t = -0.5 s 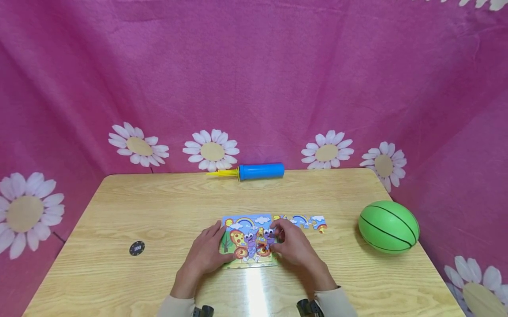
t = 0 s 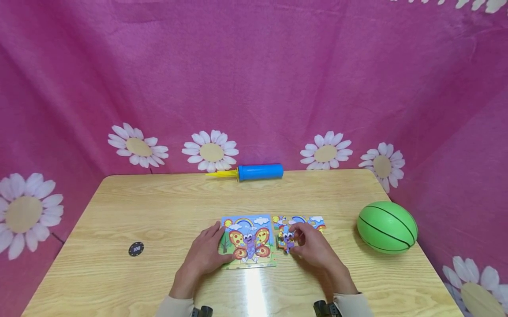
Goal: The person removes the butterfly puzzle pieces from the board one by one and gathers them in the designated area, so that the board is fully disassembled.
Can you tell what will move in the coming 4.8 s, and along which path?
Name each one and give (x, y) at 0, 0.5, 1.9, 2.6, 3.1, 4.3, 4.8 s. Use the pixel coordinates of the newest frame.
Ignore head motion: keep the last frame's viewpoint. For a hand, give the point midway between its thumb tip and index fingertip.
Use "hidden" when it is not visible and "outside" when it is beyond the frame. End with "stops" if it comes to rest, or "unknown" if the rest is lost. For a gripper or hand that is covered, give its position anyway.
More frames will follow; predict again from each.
butterfly face puzzle piece: (288, 239) (304, 241) hidden (306, 240) stops
yellow upper wing puzzle piece: (264, 237) (264, 237) (264, 237) (264, 238) (263, 238) (268, 235) (284, 235)
right hand: (293, 237) (307, 239) (274, 232) (264, 236) (265, 236) (272, 227) (290, 229)

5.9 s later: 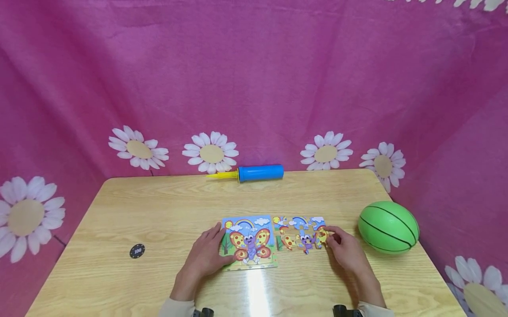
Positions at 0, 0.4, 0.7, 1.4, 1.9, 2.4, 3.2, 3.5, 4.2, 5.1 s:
green corner puzzle piece with orange wing: (237, 258) (237, 258) (237, 258) (237, 258) (237, 258) (237, 258) (235, 257) (236, 257) (234, 255) (249, 258)
right hand: (326, 229) (329, 231) (328, 230) (304, 232) (272, 240) (249, 251) (242, 254) (242, 253) (242, 248) (256, 252)

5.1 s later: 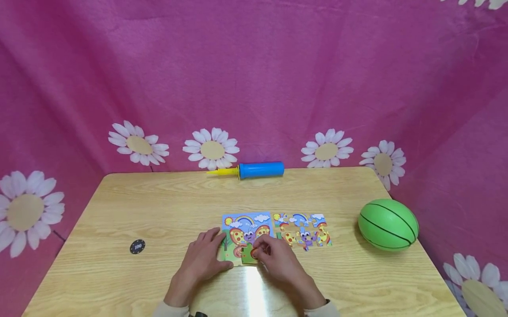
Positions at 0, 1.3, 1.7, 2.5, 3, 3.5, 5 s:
green corner puzzle piece with orange wing: (249, 254) (288, 261) (288, 261) hidden hidden hidden hidden
right hand: (257, 248) (294, 251) (292, 251) (271, 244) (259, 246) (257, 247) (262, 243)

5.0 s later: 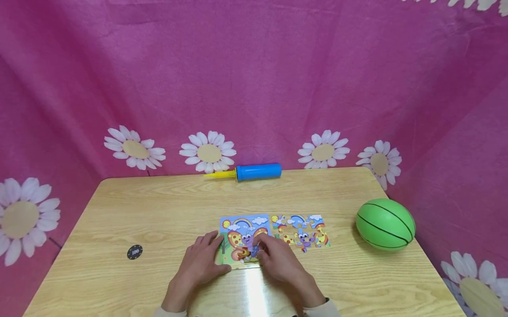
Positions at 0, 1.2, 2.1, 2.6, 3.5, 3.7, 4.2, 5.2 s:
purple butterfly body puzzle piece: (251, 254) (299, 254) (308, 260) (307, 259) (311, 259) stops
right hand: (260, 246) (304, 244) (313, 250) (309, 247) (273, 247) (268, 248) (265, 249) (267, 242)

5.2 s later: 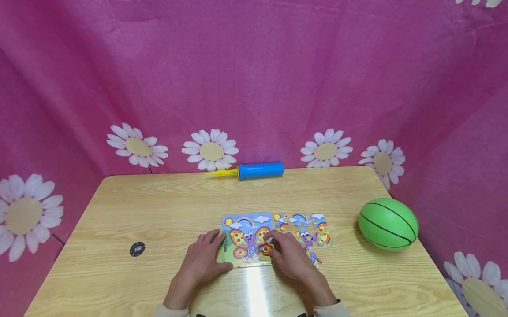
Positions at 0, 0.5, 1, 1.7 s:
orange lower wing puzzle piece: (268, 249) (282, 246) (303, 247) (326, 252)
right hand: (269, 241) (283, 236) (302, 235) (327, 239)

